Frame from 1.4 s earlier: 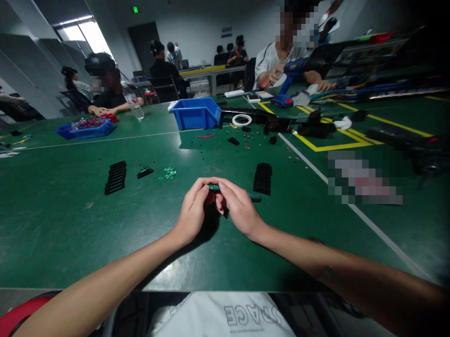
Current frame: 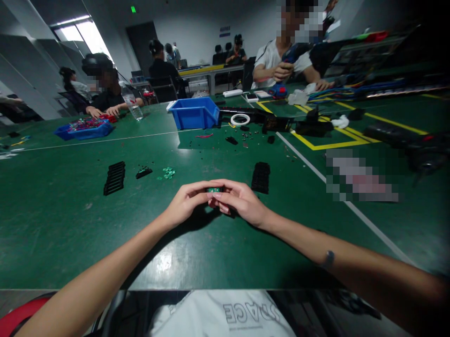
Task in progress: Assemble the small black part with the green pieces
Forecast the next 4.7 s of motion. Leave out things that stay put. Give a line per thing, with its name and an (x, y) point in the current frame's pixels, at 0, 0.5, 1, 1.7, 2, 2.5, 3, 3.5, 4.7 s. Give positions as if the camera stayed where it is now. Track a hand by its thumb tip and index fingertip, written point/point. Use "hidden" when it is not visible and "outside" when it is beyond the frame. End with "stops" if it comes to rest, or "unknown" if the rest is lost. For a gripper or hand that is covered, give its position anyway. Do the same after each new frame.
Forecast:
left hand: (214, 195)/(223, 186) (213, 196)/(222, 187) (214, 194)/(223, 184) (214, 190)/(216, 180) stops
right hand: (214, 194)/(205, 186) (215, 195)/(204, 189) (214, 192)/(205, 187) (217, 184)/(219, 185) stops

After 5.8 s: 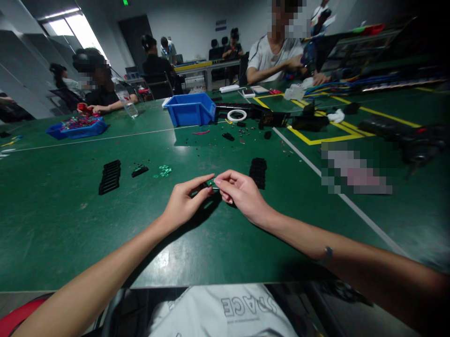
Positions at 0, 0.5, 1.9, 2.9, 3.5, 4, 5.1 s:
left hand: (211, 190)/(214, 176) (211, 191)/(214, 176) (212, 191)/(215, 177) (210, 190)/(217, 179) (210, 194)/(219, 185) stops
right hand: (215, 180)/(217, 184) (214, 181)/(217, 184) (213, 182)/(219, 182) (211, 187)/(212, 182) (211, 192)/(206, 193) (211, 192)/(207, 195) (210, 192)/(201, 186)

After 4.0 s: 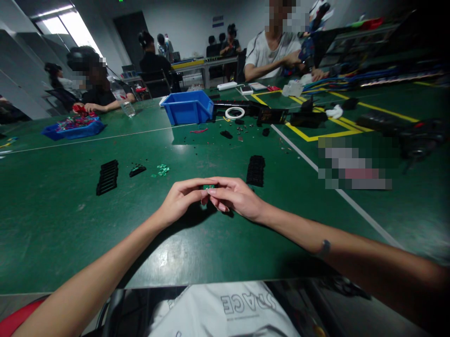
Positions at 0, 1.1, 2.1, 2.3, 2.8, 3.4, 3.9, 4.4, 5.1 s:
left hand: (207, 193)/(216, 184) (204, 185)/(216, 181) (205, 183)/(215, 183) (206, 183)/(216, 182) (207, 181)/(217, 182) (207, 180)/(216, 181) (205, 179)/(216, 180) (201, 180)/(212, 178) (214, 191)/(216, 186)
right hand: (209, 191)/(204, 194) (208, 190)/(198, 185) (211, 182)/(199, 181) (212, 182)/(201, 181) (212, 180)/(202, 180) (212, 179)/(202, 178) (211, 178)/(201, 178) (213, 176)/(202, 176) (213, 178)/(209, 176)

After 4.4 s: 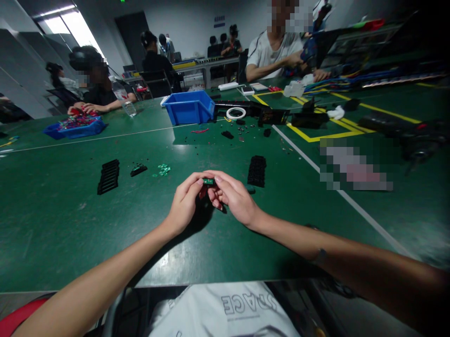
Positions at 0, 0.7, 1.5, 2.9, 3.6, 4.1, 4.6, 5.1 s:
small black part with green circuit board: (209, 182) (208, 186) (207, 200) (207, 200) (207, 199) (206, 190) (207, 185) (205, 183)
left hand: (203, 180)/(213, 178) (215, 192)/(218, 187) (200, 185)/(202, 185) (194, 174)/(192, 185) (193, 177)/(197, 168) (194, 173)/(195, 175) (209, 191)/(212, 181) (205, 187)/(211, 180)
right hand: (215, 177)/(203, 176) (215, 178)/(210, 176) (210, 185)/(208, 181) (217, 177)/(210, 177) (209, 204)/(206, 200) (209, 196)/(205, 191) (212, 191)/(206, 186) (212, 190)/(208, 178)

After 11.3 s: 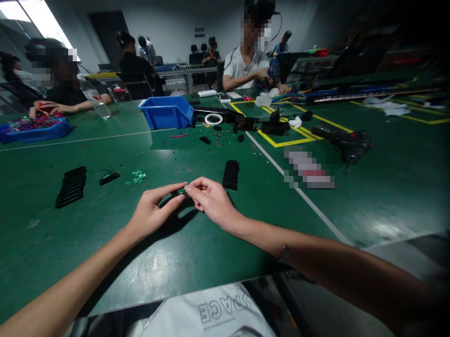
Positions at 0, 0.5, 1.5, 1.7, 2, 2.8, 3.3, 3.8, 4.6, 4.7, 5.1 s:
left hand: (183, 199)/(187, 185) (182, 190)/(186, 187) (180, 192)/(187, 188) (180, 189)/(187, 186) (181, 185)/(188, 185) (175, 185)/(185, 181) stops
right hand: (185, 187)/(189, 191) (185, 190)/(187, 193) (187, 186)/(185, 192) (189, 184)/(185, 190) (188, 183)/(183, 187) (185, 183)/(176, 182) (184, 183)/(172, 180) (184, 184)/(172, 179) (182, 184)/(172, 182) stops

